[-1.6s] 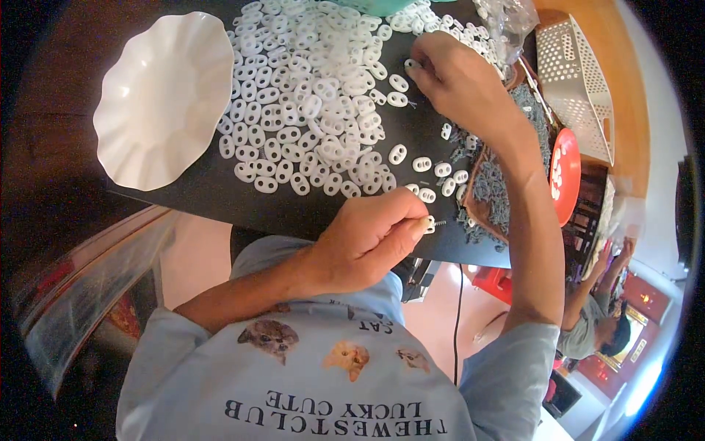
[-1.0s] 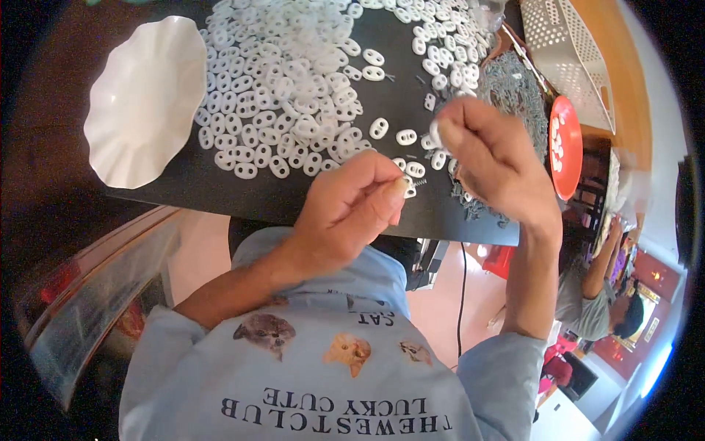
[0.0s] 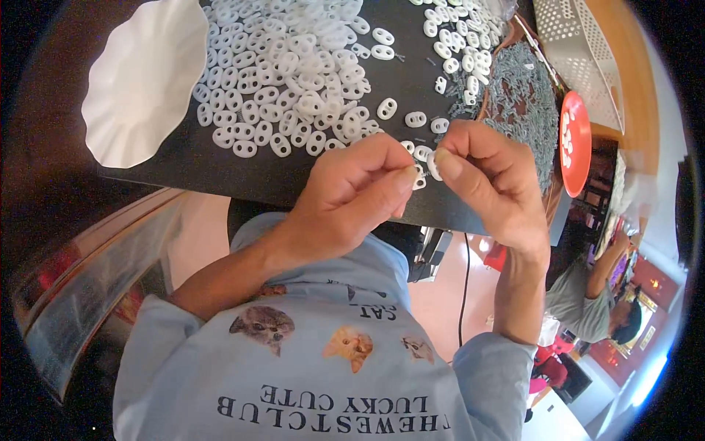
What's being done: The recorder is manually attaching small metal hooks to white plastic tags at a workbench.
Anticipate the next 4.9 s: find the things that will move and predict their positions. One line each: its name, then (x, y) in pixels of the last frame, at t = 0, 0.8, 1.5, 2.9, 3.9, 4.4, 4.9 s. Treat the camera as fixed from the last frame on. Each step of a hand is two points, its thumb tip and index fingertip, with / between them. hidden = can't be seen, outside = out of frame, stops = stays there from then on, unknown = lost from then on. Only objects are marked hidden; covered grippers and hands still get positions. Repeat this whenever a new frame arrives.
white plastic two-hole insert with spring: (419, 178) (421, 173) (425, 196) hidden hidden hidden hidden
white oval plastic shell: (434, 165) (430, 169) (432, 196) hidden (553, 153) hidden hidden
left hand: (408, 176)/(410, 185) (401, 168)/(409, 186) (419, 185)/(417, 199) (412, 194)/(397, 203) (411, 192)/(403, 201) (425, 204)/(413, 206) (425, 210)/(414, 210)
right hand: (442, 163)/(446, 172) (406, 191)/(426, 157) (418, 212)/(435, 181) (406, 215)/(423, 191) (557, 155)/(545, 158) (574, 136)/(570, 148) (442, 62)/(417, 39)

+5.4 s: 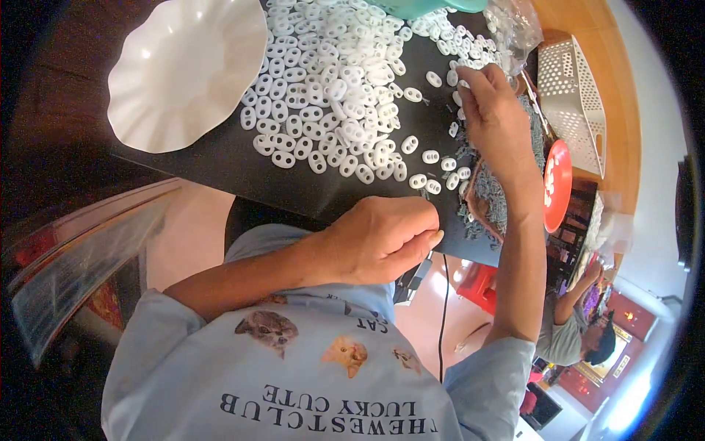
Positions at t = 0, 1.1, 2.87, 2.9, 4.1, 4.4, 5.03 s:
left hand: (433, 237)/(424, 236) (433, 239)/(426, 237) (431, 238)/(425, 238) (431, 238)/(425, 237) (411, 233)/(411, 234) (409, 222)/(409, 225) (401, 221)/(398, 226)
right hand: (468, 92)/(462, 73) (443, 84)/(442, 70) (412, 101)/(412, 89) (411, 100)/(411, 89) (432, 235)/(437, 232) (434, 226)/(444, 219) (430, 232)/(433, 222)

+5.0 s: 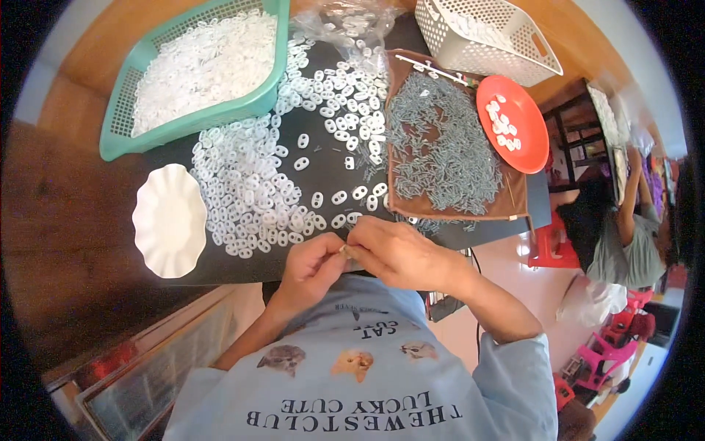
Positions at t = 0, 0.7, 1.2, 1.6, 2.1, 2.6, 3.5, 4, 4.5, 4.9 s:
white plastic two-hole insert: (345, 251) (353, 248) (336, 237) (343, 227) (346, 227) (342, 228) (341, 230) (343, 235) stops
small metal spring: (336, 150) hidden hidden (355, 203) (347, 217) (341, 219) (341, 223) hidden hidden hidden
left hand: (341, 256)/(345, 260) (347, 252)/(350, 258) (329, 243)/(340, 246) (337, 232)/(347, 235) (337, 232)/(346, 235) (334, 234)/(343, 236) (332, 235)/(343, 240) (334, 237)/(345, 243) stops
right hand: (356, 256)/(357, 247) (340, 148)/(346, 139) (363, 168)/(362, 162) (369, 202)/(377, 199) (354, 213)/(357, 216) (348, 219)/(351, 221) (346, 221)/(352, 226) (349, 225)/(357, 233) stops

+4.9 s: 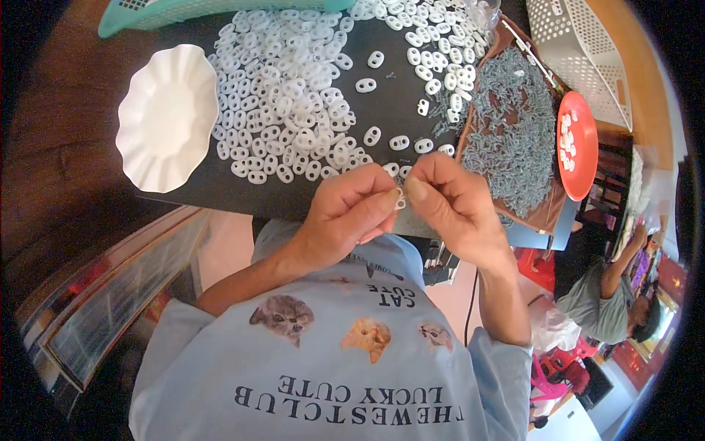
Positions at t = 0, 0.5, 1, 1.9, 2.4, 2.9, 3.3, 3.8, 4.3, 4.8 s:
white plastic two-hole insert: (400, 200) (399, 193) (391, 183) (354, 167) (355, 167) (347, 169) (361, 176) (384, 198) stops
white oval plastic shell: (376, 60) (376, 60) (376, 60) (376, 60) (370, 52) (369, 159) (394, 172) (420, 188) (413, 189) (413, 186)
small metal spring: hidden hidden (399, 181) hidden hidden hidden (372, 164) (396, 194) (390, 194) (389, 193)
left hand: (391, 194)/(398, 207) (393, 190)/(395, 203) (383, 179)/(387, 194) (345, 171)/(352, 185) (347, 173)/(353, 187) (331, 165)/(348, 172) (338, 166)/(357, 176) (374, 193)/(378, 206) stops
right hand: (411, 187)/(414, 196) (407, 180)/(415, 190) (405, 178)/(411, 185) (378, 47)/(391, 43) (373, 51)/(374, 38) (362, 165)/(351, 149) (392, 170)/(383, 170) (416, 180)/(418, 192) (405, 186)/(415, 192) (403, 183)/(414, 188)

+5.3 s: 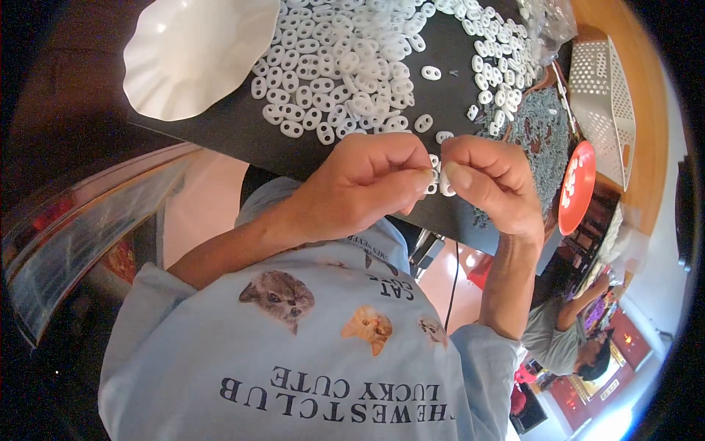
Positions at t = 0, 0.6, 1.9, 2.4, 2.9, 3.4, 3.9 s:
white plastic two-hole insert: (432, 183) (430, 169) (434, 188) (435, 189) (433, 196) (419, 206) (421, 208)
white oval plastic shell: (446, 182) (441, 163) (441, 186) (441, 189) (435, 200) (419, 208) (422, 210)
left hand: (425, 181)/(425, 191) (424, 166)/(423, 182) (431, 179)/(426, 192) (433, 182)/(424, 199) (429, 187)/(417, 201) (416, 191)/(403, 199) (416, 193)/(402, 201)
right hand: (450, 178)/(450, 182) (435, 173)/(446, 170) (438, 202)/(450, 178) (437, 204)/(449, 183) (413, 206)/(444, 192) (407, 210)/(432, 203) (413, 212)/(435, 207)

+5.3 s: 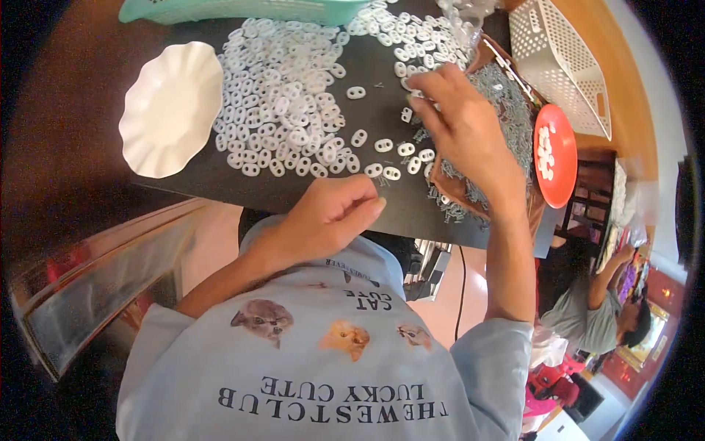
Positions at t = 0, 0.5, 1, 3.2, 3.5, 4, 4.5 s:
left hand: (378, 207)/(364, 215) (380, 213)/(365, 219) (382, 215)/(366, 218) (371, 203)/(370, 200) (372, 200)/(371, 201) (373, 206)/(369, 211) (372, 203)/(368, 213)
right hand: (424, 100)/(422, 86) (400, 58)/(388, 40) (368, 67)/(335, 45) (404, 206)/(397, 190) (405, 210)/(403, 198) (410, 209)/(409, 199) (496, 127)/(497, 122)

